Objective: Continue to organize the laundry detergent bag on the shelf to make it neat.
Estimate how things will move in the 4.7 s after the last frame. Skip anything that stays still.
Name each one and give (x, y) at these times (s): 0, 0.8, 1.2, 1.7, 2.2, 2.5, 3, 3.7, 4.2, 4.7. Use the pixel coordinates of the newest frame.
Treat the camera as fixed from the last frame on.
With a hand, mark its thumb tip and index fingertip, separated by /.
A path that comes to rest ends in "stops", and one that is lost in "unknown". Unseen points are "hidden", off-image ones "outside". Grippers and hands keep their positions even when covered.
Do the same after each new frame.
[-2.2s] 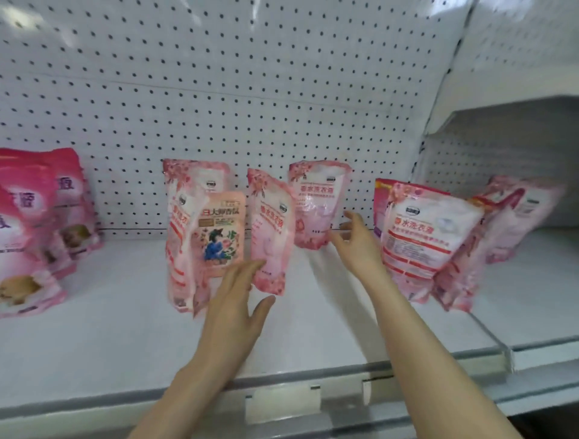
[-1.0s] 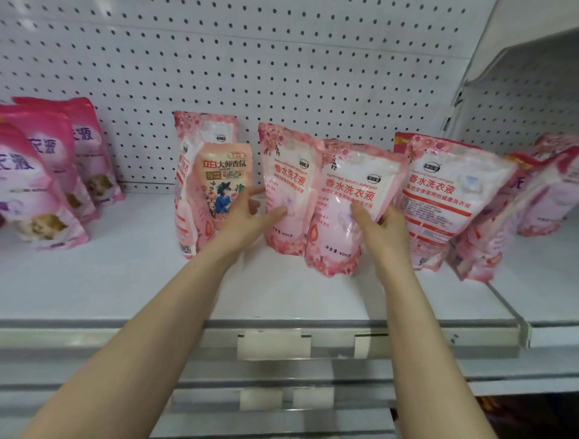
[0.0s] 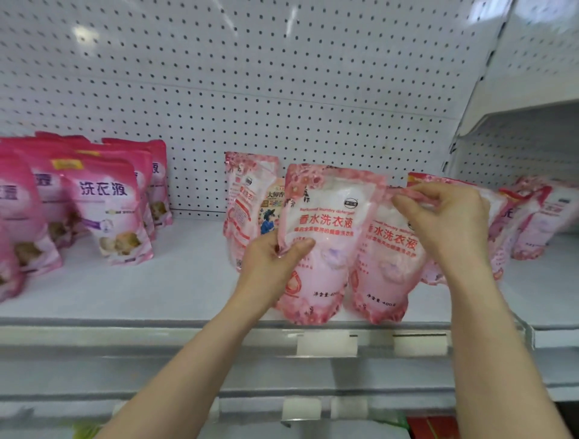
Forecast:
light pink floral detergent pouch: (324, 243) (105, 255) (124, 241) (144, 243) (187, 235) (205, 206) (216, 205) (195, 163) stops
light pink floral detergent pouch: (389, 258) (188, 221) (198, 184) (203, 180) (207, 152) stops
light pink floral detergent pouch: (246, 217) (246, 217) (246, 217) (246, 217) (246, 217) (246, 217) (246, 217) (270, 225) (240, 230) (203, 212)
left hand: (310, 241)/(310, 238) (72, 246)/(74, 244) (96, 223)/(97, 215) (111, 227)/(114, 222) (153, 226)/(151, 209) (112, 179)/(117, 155) (112, 180)/(117, 158) (220, 255)/(225, 228) (234, 247)/(235, 231) (204, 249)/(178, 216)
right hand: (395, 194)/(399, 192) (178, 161)/(185, 157) (204, 149)/(197, 152) (212, 147)/(202, 146) (160, 175)/(190, 185) (177, 153)/(187, 162) (208, 153)/(200, 155) (293, 182)/(281, 175) (248, 185)/(248, 175) (200, 162)/(210, 167)

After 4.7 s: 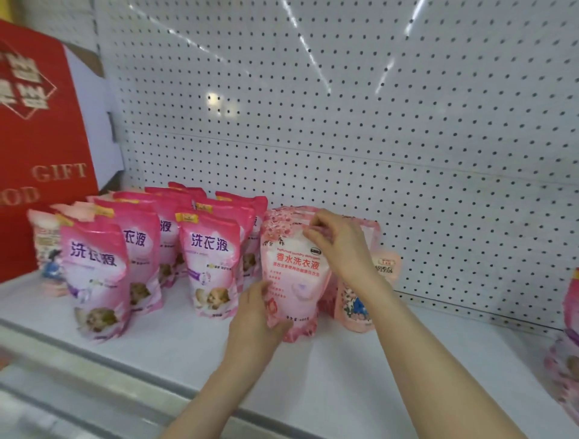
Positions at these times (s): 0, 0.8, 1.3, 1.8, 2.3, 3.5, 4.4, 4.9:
small peach illustrated pouch: (362, 299) (408, 321) (380, 331) (392, 329) (419, 317) (396, 319) stops
light pink floral detergent pouch: (366, 235) (366, 235) (358, 252) (433, 284) (512, 319) (282, 303) (287, 312) (287, 312)
left hand: (291, 323)/(270, 280) (386, 339)/(367, 287) (347, 340)/(349, 319) (365, 333)/(365, 316) (400, 325)/(381, 291) (273, 356)/(269, 309) (377, 422)/(378, 379) outside
right hand: (303, 229)/(313, 236) (398, 286)/(399, 290) (362, 250)/(365, 252) (448, 268)/(446, 279) (533, 284)/(539, 315) (309, 246)/(310, 240) outside outside

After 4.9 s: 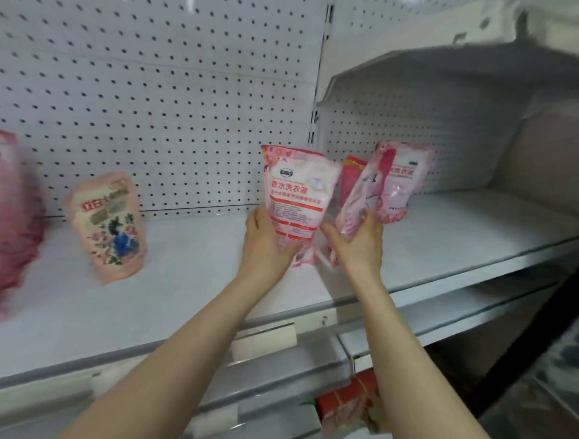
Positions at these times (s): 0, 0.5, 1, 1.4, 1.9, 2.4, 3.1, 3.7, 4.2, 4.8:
small peach illustrated pouch: (109, 228) (109, 228) (109, 228) (109, 228) (109, 228) (109, 228) (109, 228) (109, 228) (95, 238) outside
light pink floral detergent pouch: (297, 201) (282, 217) (276, 217) (252, 217) (261, 224) (167, 231) outside outside outside hidden
light pink floral detergent pouch: (359, 204) (370, 212) (349, 218) (340, 220) (335, 222) (316, 217) (195, 212) (166, 227) stops
left hand: (306, 241)/(273, 205) (296, 242)/(286, 218) (302, 234)/(270, 223) (247, 224)/(248, 217) (280, 243)/(263, 226) (191, 255)/(173, 240) outside outside outside unknown
right hand: (325, 222)/(364, 210) (368, 239)/(368, 223) (339, 261)/(348, 229) (341, 235)/(351, 207) (331, 229)/(334, 214) (306, 222)/(318, 207) (189, 204)/(204, 196) (170, 185)/(155, 147) (86, 196)/(84, 188) outside

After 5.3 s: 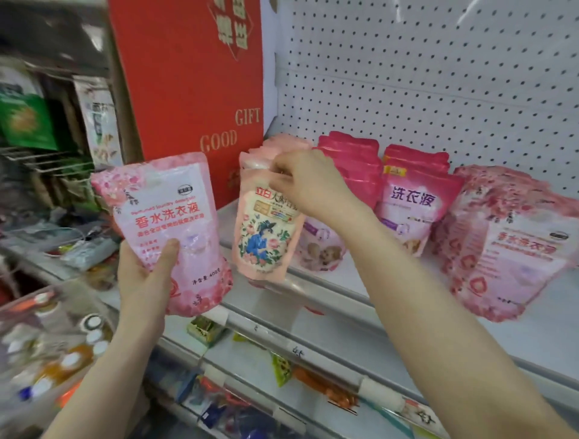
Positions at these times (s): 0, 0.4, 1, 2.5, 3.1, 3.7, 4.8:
small peach illustrated pouch: (267, 226) (249, 204) (234, 193) stops
light pink floral detergent pouch: (172, 235) (171, 229) (275, 269) (552, 247) (561, 214) stops
left hand: (172, 240)/(159, 231) (172, 230)/(159, 219) (268, 278)/(267, 254) (563, 217)/(553, 211) (567, 216)/(552, 211) (570, 217)/(556, 214) (571, 209)/(554, 213)
right hand: (272, 182)/(274, 190) (258, 167)/(244, 166) (303, 214)/(304, 206) outside outside outside outside

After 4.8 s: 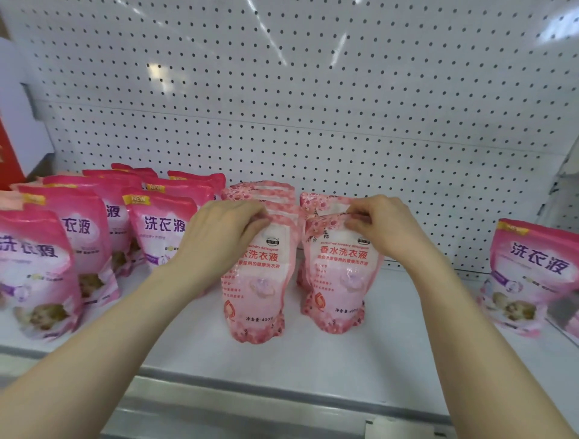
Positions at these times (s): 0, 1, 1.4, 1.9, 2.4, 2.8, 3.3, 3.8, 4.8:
magenta detergent pouch with baby picture: (529, 276) (529, 276) (529, 276) (536, 275) (547, 296) (554, 303) (487, 347) (212, 412) (16, 309)
magenta detergent pouch with baby picture: outside outside outside outside outside outside outside (403, 411) (145, 262)
left hand: (268, 215)/(263, 221) (334, 339)/(338, 314) (468, 395)/(473, 370) (569, 308)/(486, 263) (569, 320)/(536, 298) outside/(569, 311) (539, 375)/(524, 364) outside outside
right hand: (347, 219)/(347, 223) (450, 372)/(455, 338) outside outside outside outside outside (401, 406)/(402, 367) (134, 258)/(151, 241)

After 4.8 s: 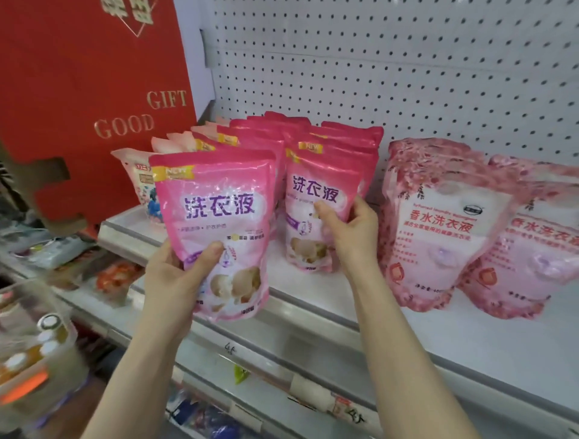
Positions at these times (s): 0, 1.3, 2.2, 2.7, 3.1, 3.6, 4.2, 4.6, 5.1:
magenta detergent pouch with baby picture: (220, 234) (316, 231) (333, 257) stops
magenta detergent pouch with baby picture: (318, 210) (307, 155) (307, 155) (307, 155) (307, 155) (307, 155) (307, 155) (307, 155) (318, 167)
left hand: (219, 248)/(215, 231) (247, 161)/(254, 135) (277, 91)/(285, 91) (291, 118)/(294, 119) (294, 110)/(296, 110) (287, 116)/(292, 115) (267, 136)/(281, 130) (263, 133)/(276, 126) (261, 144)/(266, 142)
right hand: (315, 205)/(328, 190) (307, 170)/(308, 166) (357, 106)/(349, 104) (349, 123)/(348, 125) (338, 113)/(336, 117) (336, 131)/(335, 132) (323, 148)/(323, 142) (324, 143)/(324, 135) (314, 153)/(319, 151)

